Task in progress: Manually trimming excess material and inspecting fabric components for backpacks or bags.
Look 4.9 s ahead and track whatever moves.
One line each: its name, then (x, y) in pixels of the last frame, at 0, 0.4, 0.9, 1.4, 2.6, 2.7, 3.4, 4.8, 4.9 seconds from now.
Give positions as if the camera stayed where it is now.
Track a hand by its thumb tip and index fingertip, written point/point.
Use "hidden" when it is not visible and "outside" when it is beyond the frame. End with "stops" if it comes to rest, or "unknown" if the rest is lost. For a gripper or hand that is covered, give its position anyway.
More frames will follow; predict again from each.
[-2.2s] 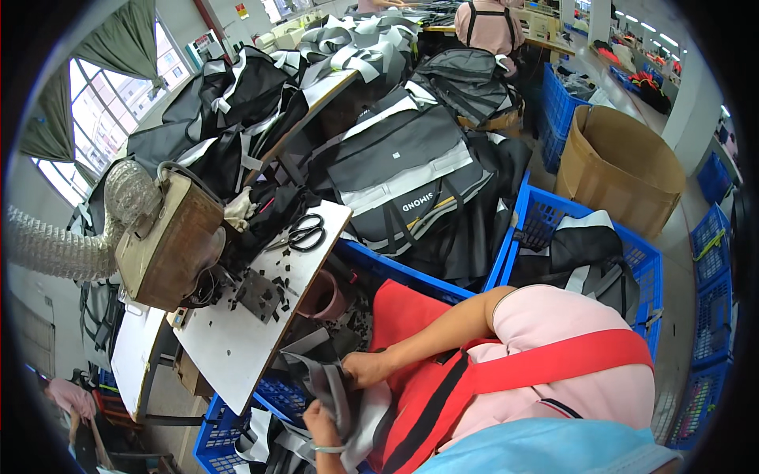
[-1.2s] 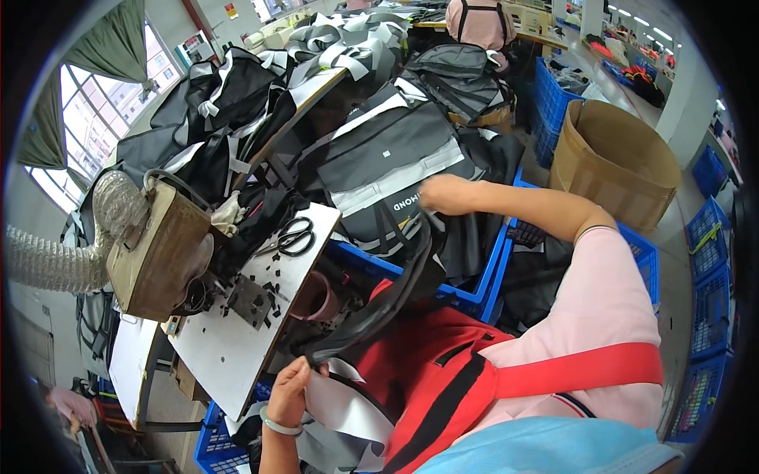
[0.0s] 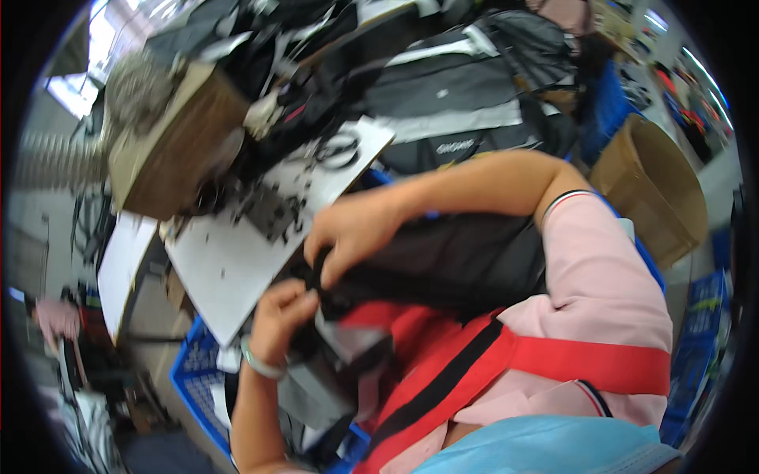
black mesh zippered panel: (439, 261) (392, 242) (387, 235) (424, 238) hidden hidden hidden hidden hidden
grey panel with white ends: (326, 373) (267, 323) (264, 309) (281, 315) (383, 299) (396, 288) (294, 299) (510, 258) (562, 281)
grey panel with white ends: hidden hidden hidden hidden (266, 337) (271, 329) (287, 319) (300, 293) (302, 290)
left hand: (315, 298)/(315, 309) (263, 224)/(271, 219) (256, 205)/(259, 202) (239, 224)/(244, 215) (323, 327)/(323, 319) (333, 321)/(332, 315) (285, 255)/(291, 250) (283, 265)/(289, 262) (293, 263)/(297, 260)
right hand: (333, 288)/(327, 272) (283, 205)/(286, 202) (267, 189)/(271, 189) (343, 195)/(350, 196) (466, 113)/(458, 105) (475, 117)/(466, 106) (327, 223)/(331, 214) (558, 285)/(564, 283) (584, 274)/(587, 272)

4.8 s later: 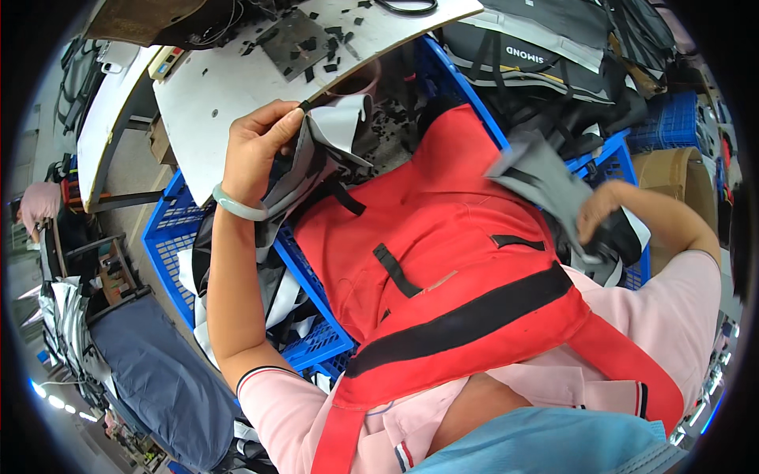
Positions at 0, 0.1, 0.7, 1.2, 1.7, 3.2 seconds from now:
black-handled scissors: (401, 6) (401, 6) (374, 15) (348, 131) (374, 8) hidden
grey panel with white ends: (548, 190) (583, 237) (570, 222) hidden hidden hidden
grey panel with white ends: (311, 154) (314, 150) (319, 150) (316, 155) (313, 141) (359, 49)
left hand: (296, 114)/(304, 113) (310, 113)/(316, 111) (297, 116)/(301, 108) (295, 109)/(298, 104) (293, 99)/(292, 91) (306, 43)/(320, 53)
right hand: (581, 241)/(585, 241) (604, 244)/(606, 242) (391, 19)/(387, 8) (366, 169)/(367, 119) (392, 19)/(391, 3) outside

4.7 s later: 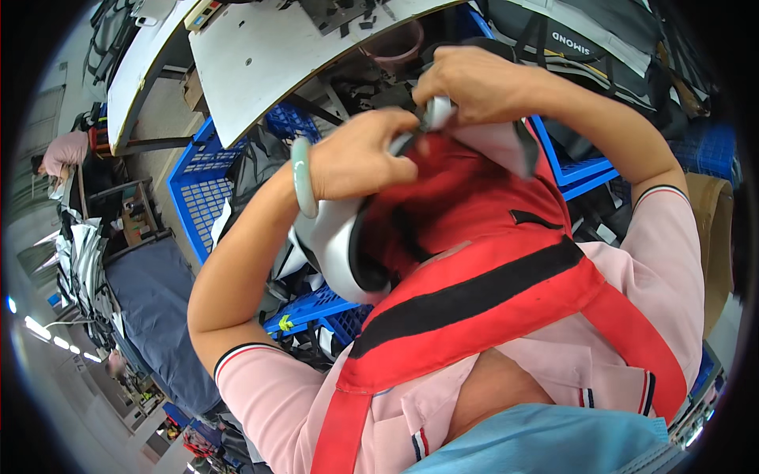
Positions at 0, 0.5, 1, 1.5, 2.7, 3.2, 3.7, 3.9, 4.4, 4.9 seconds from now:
grey panel with white ends: (492, 130) (519, 141) (520, 97) (472, 18) (637, 261) hidden hidden hidden hidden hidden
grey panel with white ends: (338, 243) (376, 249) (332, 191) (309, 117) (395, 134) (399, 129) (592, 98) (513, 147) (462, 53) (434, 35)
black mesh zippered panel: hidden hidden hidden hidden hidden (257, 173) (369, 128) (323, 142) (340, 102) (327, 79)
left hand: (399, 148)/(408, 127) (449, 121)/(464, 102) (369, 58)/(385, 48) outside (313, 26)/(317, 13) (301, 141)/(307, 129) (517, 169)/(505, 162) (469, 132)/(464, 127) (351, 31)/(358, 28) outside
right hand: (453, 111)/(420, 97) (514, 154)/(461, 107) (422, 63)/(396, 64) outside (589, 212)/(585, 192) (488, 95)/(482, 84) (618, 48)/(614, 37) (547, 68)/(529, 38) (390, 20)/(387, 13) outside

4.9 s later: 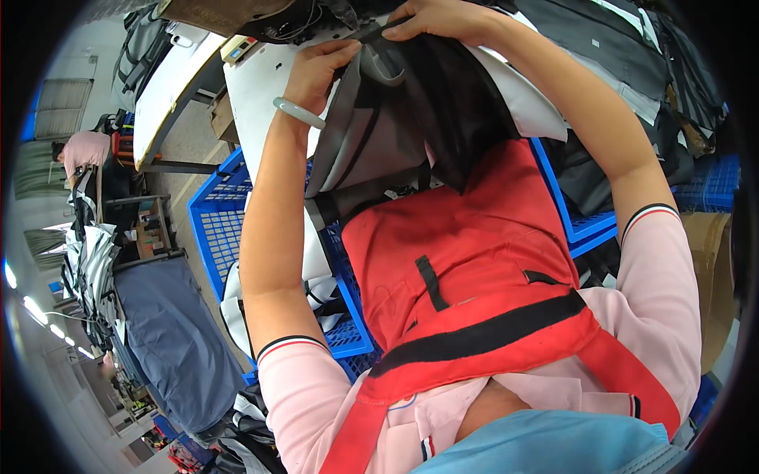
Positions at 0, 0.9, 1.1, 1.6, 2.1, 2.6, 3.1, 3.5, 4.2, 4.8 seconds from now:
grey panel with white ends: (468, 107) (583, 234) (623, 283) hidden hidden hidden hidden hidden hidden hidden
black mesh zippered panel: (362, 136) (390, 134) (429, 175) (448, 217) (510, 224) (535, 199) (506, 153) (506, 157) (534, 201) (597, 193)
grey panel with white ends: (272, 283) (272, 283) (272, 283) (272, 283) (310, 257) (362, 268) (349, 164) (346, 158) (396, 225) (419, 249)
left hand: (356, 47)/(361, 44) (348, 80)/(356, 72) (445, 148)/(452, 145) (544, 289)/(546, 287) (382, 227)/(364, 194) (387, 137)/(392, 120) (349, 59)/(357, 54) (343, 49)/(351, 45) (368, 135)/(381, 122) (463, 156)/(470, 146)
right hand: (385, 37)/(383, 40) (598, 286)/(597, 286) (625, 305)/(624, 302) (361, 200)/(349, 184) (393, 203)/(404, 188) (449, 126)/(448, 115) (385, 42)/(384, 41) (376, 28)/(373, 26) (612, 103)/(600, 101) (721, 148)/(711, 130)

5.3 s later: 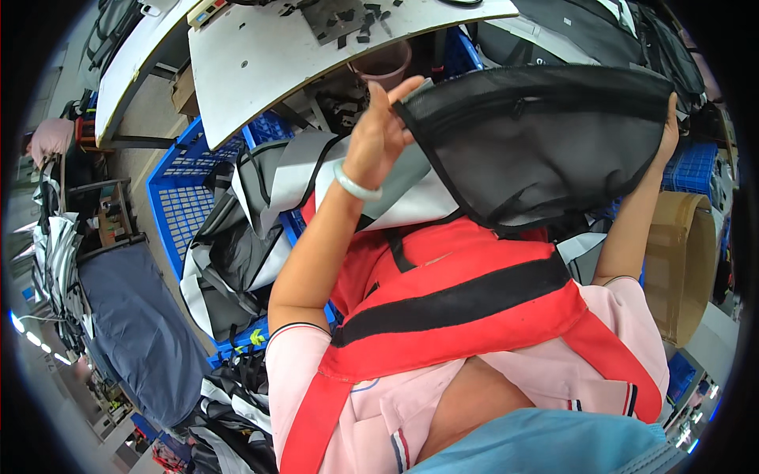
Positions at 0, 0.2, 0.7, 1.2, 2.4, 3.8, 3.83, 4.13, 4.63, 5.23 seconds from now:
black mesh zippered panel: (540, 140) (531, 130) (324, 153) (327, 130) (323, 125) (633, 219) (632, 222) (599, 255) (597, 263) hidden
grey panel with white ends: (385, 190) (385, 190) (385, 190) (385, 190) (385, 190) (424, 150) (422, 150) (424, 148) (410, 148) (410, 158)
left hand: (372, 80)/(427, 82) (417, 107)/(420, 93) (249, 34)/(249, 23) (297, 6)/outside (301, 2)/outside (411, 154)/(420, 134) (410, 163)/(414, 144) (405, 173)/(404, 156) (392, 204)/(388, 192) (307, 185)/(305, 170)
right hand: (670, 100)/(655, 87) (663, 81)/(648, 67) (467, 179)/(469, 189) (431, 224)/(437, 223) (431, 219)/(441, 220) (655, 230)/(650, 227) (658, 234)/(653, 231) (593, 214)/(613, 222) (538, 192)/(536, 185) (491, 161)/(463, 154)

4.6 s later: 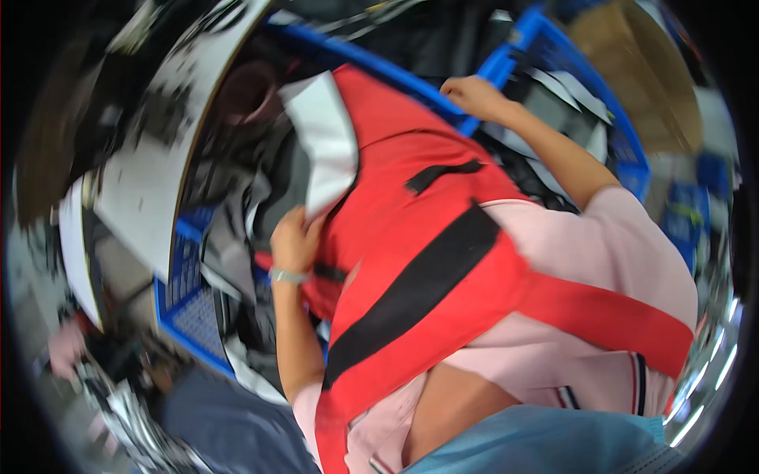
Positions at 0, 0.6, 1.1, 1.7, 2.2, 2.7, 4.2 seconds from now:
grey panel with white ends: (302, 160) (298, 168) (309, 88) (98, 330) (241, 130) (241, 117) hidden
grey panel with white ends: hidden (223, 278) (261, 296) (288, 371) (205, 263) (212, 239) (323, 197)
left hand: (321, 217)/(312, 210) (247, 255)/(237, 246) (256, 217)/(254, 213) (367, 157)/(343, 89) (132, 154)/(137, 144) (135, 134)/(137, 130) (214, 79)/(224, 63)
right hand: (450, 102)/(445, 96) (365, 119)/(336, 135) outside (48, 124)/(115, 108) (147, 94)/(158, 88) (146, 89)/(159, 76) (374, 115)/(358, 92)

